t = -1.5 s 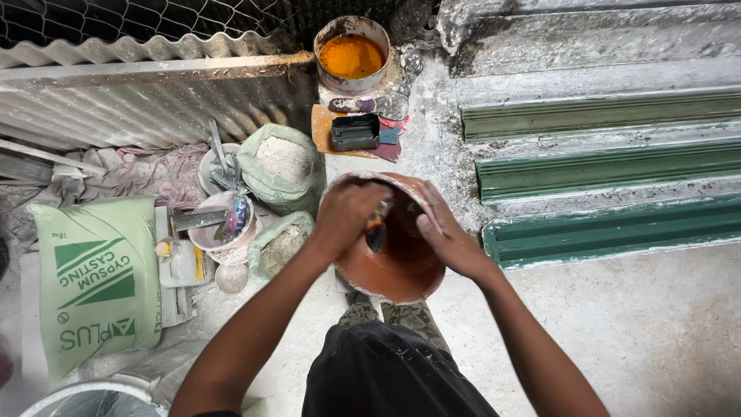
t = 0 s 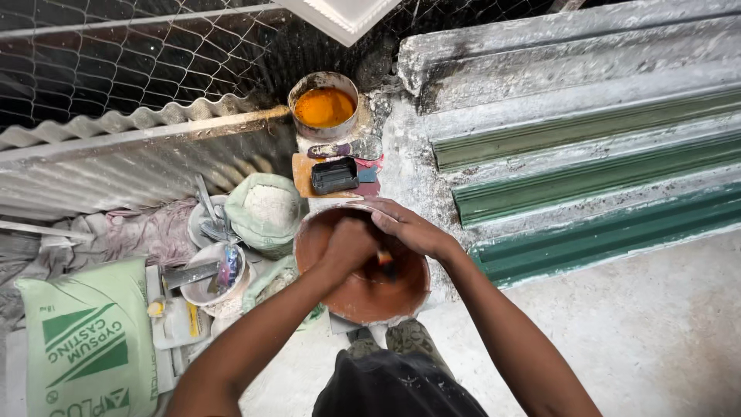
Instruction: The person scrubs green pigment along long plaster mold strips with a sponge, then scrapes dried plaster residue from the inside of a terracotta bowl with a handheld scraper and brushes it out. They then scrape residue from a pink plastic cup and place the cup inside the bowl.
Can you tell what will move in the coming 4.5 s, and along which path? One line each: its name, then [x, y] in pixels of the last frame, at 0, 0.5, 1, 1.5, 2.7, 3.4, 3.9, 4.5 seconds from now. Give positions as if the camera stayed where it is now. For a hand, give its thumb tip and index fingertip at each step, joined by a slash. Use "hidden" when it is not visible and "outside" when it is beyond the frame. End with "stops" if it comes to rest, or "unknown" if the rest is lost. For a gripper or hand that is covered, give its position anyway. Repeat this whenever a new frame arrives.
terracotta-colored bowl: [362, 266] [348, 260] [347, 259] [346, 258] [350, 273] [346, 260] [350, 260] [407, 263]
wide wooden-handled paintbrush: [384, 257] [373, 260] [361, 262] [364, 268] hidden [368, 275] [357, 248] [313, 153]
left hand: [374, 243]/[370, 244] [359, 261]/[348, 255] [370, 280]/[360, 276] [369, 287]/[359, 279] [375, 255]/[371, 246] [351, 261]/[367, 245] [372, 243]/[373, 243] [313, 145]/[317, 143]
right hand: [373, 219]/[362, 203] [350, 207]/[341, 197] [345, 201]/[339, 194] [343, 199]/[337, 194] [347, 234]/[338, 224] [351, 209]/[341, 200] [365, 204]/[355, 197] [458, 264]/[457, 252]

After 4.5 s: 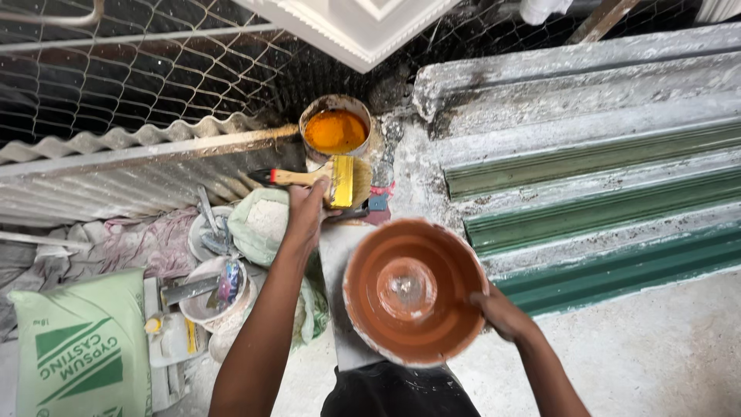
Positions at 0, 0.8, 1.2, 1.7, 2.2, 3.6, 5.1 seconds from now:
terracotta-colored bowl: [416, 292] [498, 302] [661, 361] outside outside outside outside
wide wooden-handled paintbrush: [324, 181] [343, 119] [343, 119] hidden hidden hidden hidden
left hand: [325, 176]/[329, 172] [384, 162]/[382, 176] [620, 288]/[609, 296] outside outside outside outside
right hand: [468, 297]/[467, 282] [533, 346]/[534, 325] [642, 414]/[643, 391] outside outside outside outside

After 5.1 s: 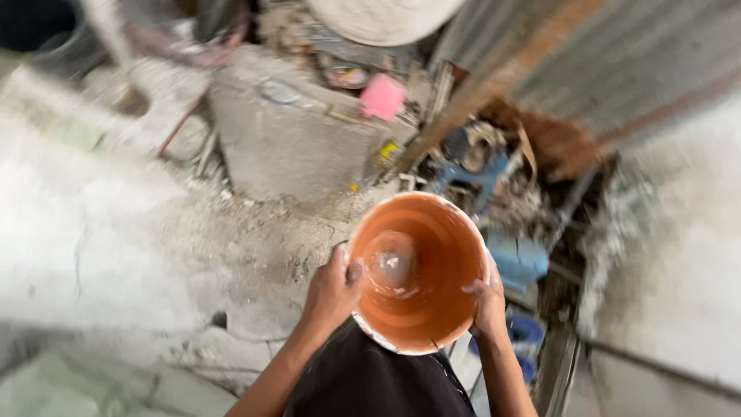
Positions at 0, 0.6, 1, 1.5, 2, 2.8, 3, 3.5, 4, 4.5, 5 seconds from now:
terracotta-colored bowl: [416, 272] [371, 351] [337, 283] [307, 250] [324, 247] stops
pink plastic cup with handle: [382, 98] [382, 98] [382, 98] [382, 98] [382, 98] [314, 232] [367, 224] [388, 210] stops
left hand: [362, 263]/[349, 255] [352, 398]/[320, 395] [337, 322]/[323, 317] [319, 264]/[314, 269] [349, 162]/[341, 153] [323, 248]/[319, 247] [361, 242]/[361, 244] [385, 227]/[379, 234] [386, 228]/[383, 236] stops
right hand: [469, 289]/[475, 245] [417, 315]/[397, 287] [365, 254]/[362, 243] [384, 244]/[384, 242] [398, 229]/[388, 223] [407, 214]/[402, 206] [401, 205]/[399, 196] [404, 205]/[399, 198] stops

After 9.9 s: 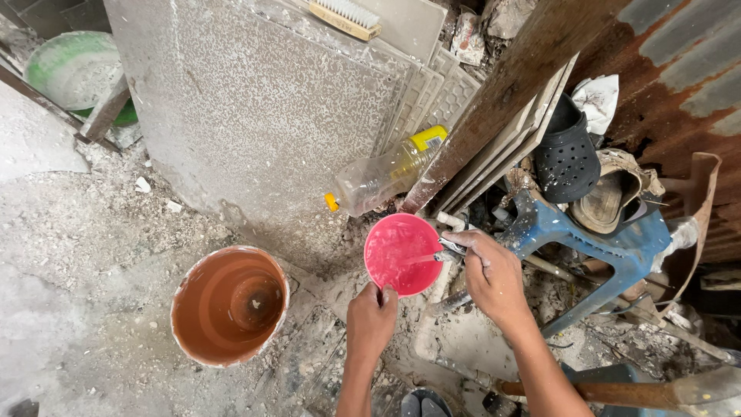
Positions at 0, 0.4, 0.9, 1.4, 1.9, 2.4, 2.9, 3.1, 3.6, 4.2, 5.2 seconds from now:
pink plastic cup with handle: [403, 255] [405, 254] [406, 255] [404, 256] [403, 257] [405, 257] [405, 256] [405, 257] [404, 256] [405, 256] [229, 316]
left hand: [390, 289]/[391, 307] [391, 287]/[390, 305] [393, 285]/[390, 305] [390, 287]/[388, 302] [388, 286]/[388, 302] [390, 289]/[390, 304] [389, 287]/[388, 302] [391, 288]/[389, 303] [389, 288]/[389, 301] [390, 289]/[390, 303] [240, 355]/[241, 374]
right hand: [474, 251]/[452, 235] [474, 253]/[451, 234] [476, 253]/[451, 234] [475, 253]/[452, 235] [475, 253]/[452, 235] [476, 252]/[453, 236] [475, 252]/[450, 234] [476, 252]/[449, 234] [476, 251]/[450, 236] [485, 264]/[468, 278] [304, 295]/[302, 295]

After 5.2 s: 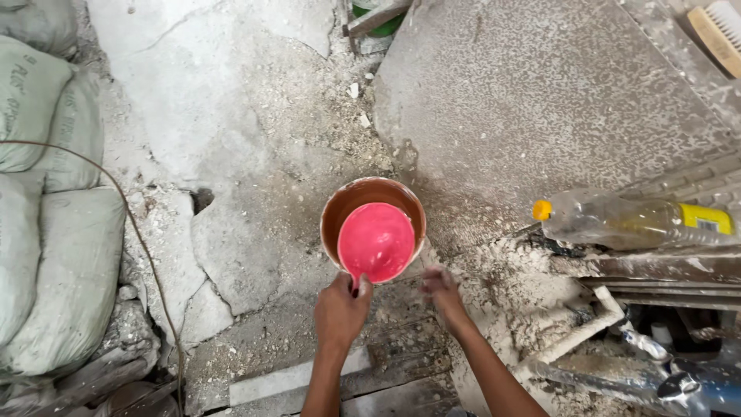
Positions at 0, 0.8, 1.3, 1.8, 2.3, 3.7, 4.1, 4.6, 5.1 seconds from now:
pink plastic cup with handle: [376, 242] [315, 248] [315, 232] [342, 229] [522, 297] [570, 309] [568, 310] [564, 312] [561, 311]
left hand: [367, 278]/[356, 291] [326, 277]/[315, 287] [333, 264]/[322, 270] [353, 270]/[343, 261] [489, 318]/[475, 319] [538, 337]/[525, 338] [535, 335]/[523, 341] [538, 335]/[519, 340] [535, 333]/[515, 341]
right hand: [430, 267]/[426, 265] [397, 274]/[398, 261] [414, 284]/[409, 277] [490, 312]/[478, 296] [642, 404]/[651, 369] [680, 369]/[675, 340] [677, 372]/[665, 340] [677, 378]/[669, 343] [679, 379]/[665, 343]

